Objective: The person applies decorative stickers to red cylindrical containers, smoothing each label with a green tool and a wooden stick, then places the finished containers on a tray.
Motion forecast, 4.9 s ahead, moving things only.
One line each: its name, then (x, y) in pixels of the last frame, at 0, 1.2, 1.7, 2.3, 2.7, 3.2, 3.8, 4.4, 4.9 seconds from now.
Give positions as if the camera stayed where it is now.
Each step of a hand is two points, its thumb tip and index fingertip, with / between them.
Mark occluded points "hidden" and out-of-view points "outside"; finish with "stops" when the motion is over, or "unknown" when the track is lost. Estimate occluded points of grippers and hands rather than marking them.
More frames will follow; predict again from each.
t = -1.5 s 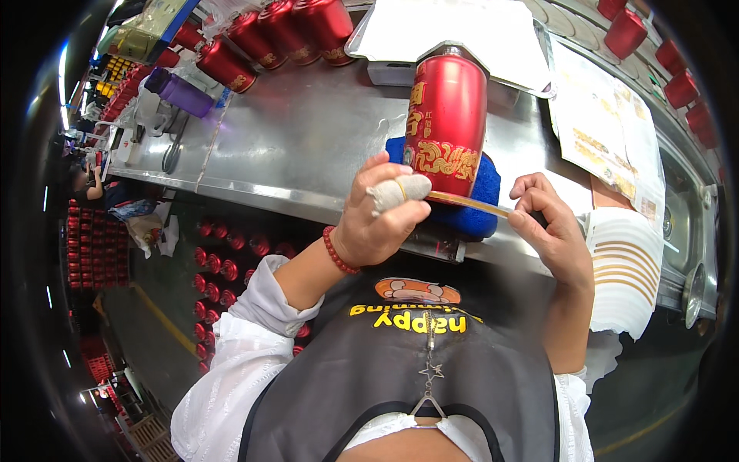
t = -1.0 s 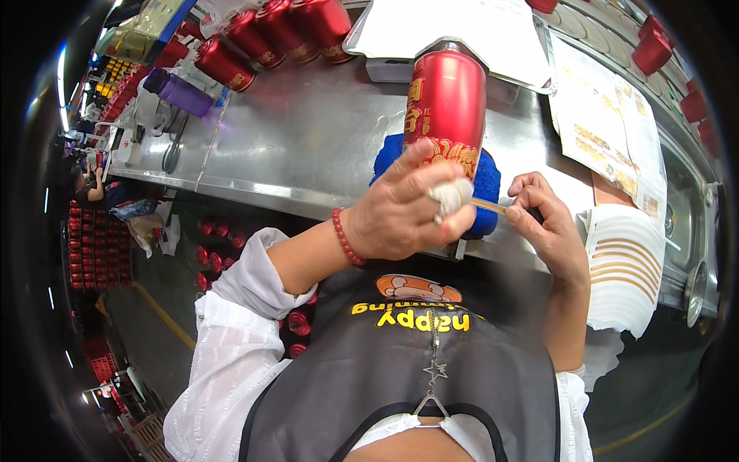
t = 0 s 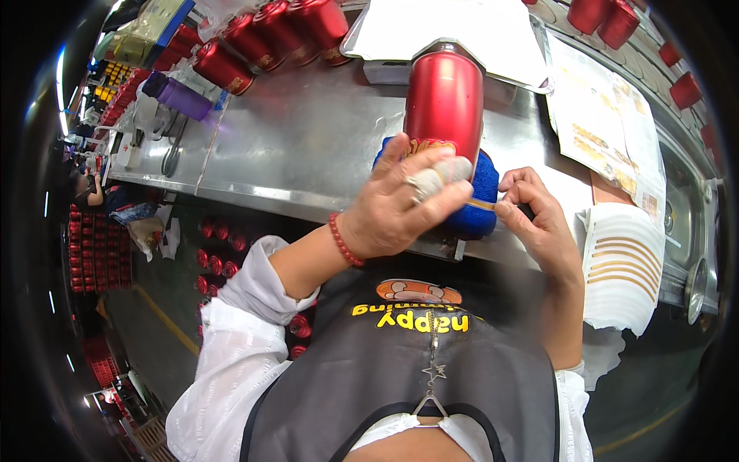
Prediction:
thin gold strip decal: (478, 203) (450, 197) (449, 197) (441, 196) (443, 198) (440, 197) (443, 198) (444, 197) (438, 196)
left hand: (441, 201)/(458, 195) (412, 209)/(424, 199) (440, 198)/(453, 173) (441, 193)/(413, 124) (439, 190)/(408, 123) (437, 190)/(405, 121) (442, 193)/(407, 121) (433, 182)/(407, 117) (414, 184)/(404, 133)
right hand: (495, 209)/(509, 217) (479, 202)/(494, 206) (489, 208)/(494, 199) (470, 230)/(461, 194) (470, 231)/(460, 193) (470, 237)/(459, 199) (470, 241)/(456, 204) (499, 231)/(504, 191) (477, 226)/(474, 210)

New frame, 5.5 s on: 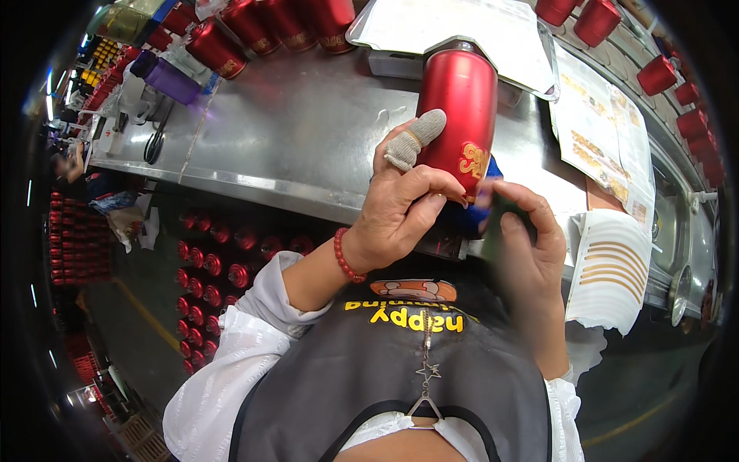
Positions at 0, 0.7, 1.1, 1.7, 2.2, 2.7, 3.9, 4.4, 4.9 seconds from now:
thin gold strip decal: (460, 200) (449, 192) (446, 192) (460, 195) (459, 195) (424, 188) (461, 193) (445, 188) (437, 190)
dark green scraper: (499, 229) (499, 208) (525, 213) (487, 237) (482, 235) (481, 235) (495, 233) (473, 207) (475, 213)
left hand: (432, 196)/(457, 188) (438, 184)/(426, 134) (452, 204)/(435, 127) (448, 183)/(424, 107) (456, 190)/(421, 106) (460, 192)/(422, 106) (427, 215)/(451, 206) (436, 191)/(448, 135) (439, 190)/(431, 134)
right hand: (501, 217)/(489, 197) (470, 192)/(481, 196) (496, 195)/(500, 193) (491, 210)/(487, 199) (485, 210)/(481, 203) (483, 209)/(480, 206) (506, 206)/(504, 202) (480, 182)/(486, 175) (477, 186)/(483, 178)

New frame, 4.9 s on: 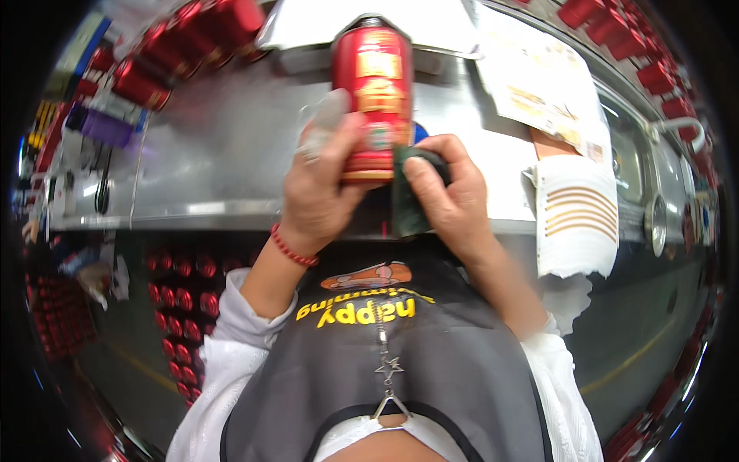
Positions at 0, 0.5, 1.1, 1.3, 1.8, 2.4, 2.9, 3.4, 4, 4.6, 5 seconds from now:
red bottle with gold decals: (373, 102) (365, 104) (357, 113) (343, 127) (348, 124) (374, 110) (369, 107) (360, 97) (374, 106) stops
thin gold strip decal: (368, 176) (355, 179) (358, 194) (351, 213) (356, 209) (375, 188) (376, 175) (375, 180) (374, 186) stops
square gold lettering decal: hidden hidden hidden (586, 88) (590, 102) (562, 68) (386, 96) (380, 99) (382, 91) stops
left hand: (371, 175)/(349, 120) (360, 180)/(324, 123) (353, 192)/(303, 131) (348, 210)/(291, 146) (350, 208)/(295, 141) (378, 189)/(327, 114) (385, 187)/(332, 109) (377, 181)/(386, 157) (372, 89)/(339, 56) (346, 70)/(342, 50) (375, 88)/(342, 54)
right hand: (408, 162)/(414, 153) (402, 170)/(407, 160) (575, 89)/(562, 72) (571, 88)/(563, 80) (597, 97)/(601, 102) (568, 62)/(574, 64) (398, 72)/(409, 68) (387, 71)/(400, 62) (408, 61)/(402, 40) (404, 105)/(401, 58) (397, 120)/(389, 75)

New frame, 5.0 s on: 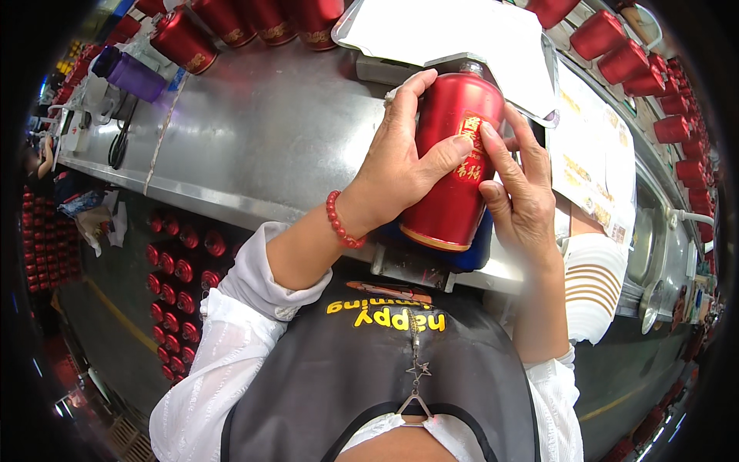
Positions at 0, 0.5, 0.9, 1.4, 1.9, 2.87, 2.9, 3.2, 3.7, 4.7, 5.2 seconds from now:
left hand: (467, 143)/(431, 83) (458, 126)/(431, 76) (459, 116)/(436, 79) (458, 135)/(431, 82) (462, 129)/(434, 79) (458, 123)/(438, 79) (457, 123)/(438, 78) (458, 122)/(438, 78) (453, 123)/(436, 78) (461, 154)/(431, 82) (464, 150)/(431, 80)
right hand: (474, 180)/(482, 132) (472, 184)/(485, 131) (470, 183)/(488, 125) (471, 197)/(487, 137) (470, 192)/(481, 135) (477, 191)/(485, 132) (476, 191)/(484, 131) unknown

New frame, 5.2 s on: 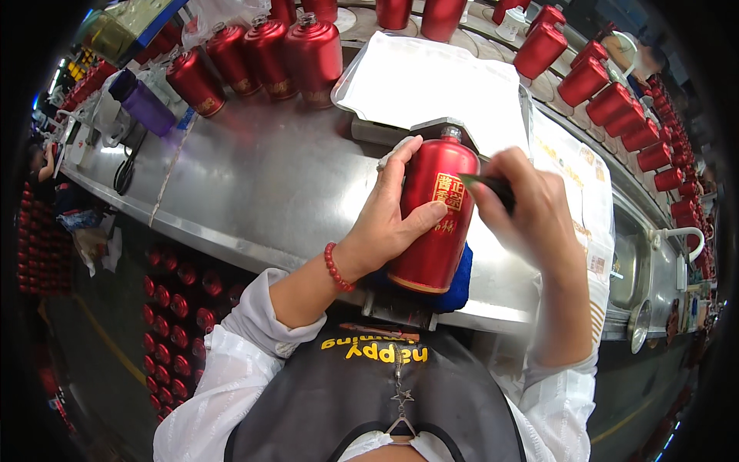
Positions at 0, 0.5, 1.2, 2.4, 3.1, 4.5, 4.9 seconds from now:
red bottle with gold decals: (434, 214) (435, 213) (434, 209) (433, 205) (211, 95) stops
plain red bottle: hidden hidden hidden hidden hidden (430, 234) (434, 208)
thin gold strip decal: (417, 285) (425, 287) (415, 282) (419, 267) (224, 128) (236, 130) (236, 130)
dark green scraper: (490, 187) (478, 212) (461, 284) hidden hidden (502, 206) (481, 205)
square gold lettering decal: (447, 201) (448, 199) (450, 198) (450, 186) (228, 83) hidden hidden
left hand: (442, 206)/(416, 143) (420, 289)/(417, 202) (412, 311)/(427, 233) (465, 123)/(460, 143) (196, 53)/(188, 58) (436, 184)/(464, 181) (435, 166)/(428, 156)
right hand: (479, 183)/(490, 174) (467, 220)/(476, 202) (460, 276)/(467, 258) (445, 284)/(468, 242) (536, 183)/(522, 163) (500, 140)/(473, 140) (482, 163)/(466, 155)

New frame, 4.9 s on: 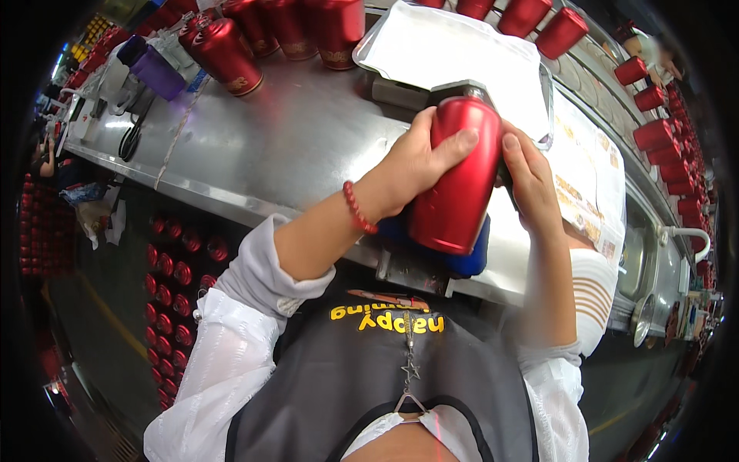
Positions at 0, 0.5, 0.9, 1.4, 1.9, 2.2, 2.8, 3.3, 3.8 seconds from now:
plain red bottle: (456, 176) (465, 200) stops
white paper cover sheet: (460, 60) (453, 57) (442, 53) (442, 53) (440, 52) (437, 51) stops
left hand: (466, 131)/(455, 122) (394, 89)/(399, 95) (393, 89)/(400, 99) (397, 94)/(399, 100) (395, 94)/(399, 98) (393, 93)/(398, 97) (393, 94)/(395, 98) (390, 91)/(395, 96) (391, 86)/(390, 69)
right hand: (509, 134)/(491, 126) (443, 86)/(441, 79) (410, 97)/(413, 86) (411, 96)/(412, 84) (407, 93)/(409, 84) (404, 92)/(408, 83) (411, 82)/(409, 79) stops

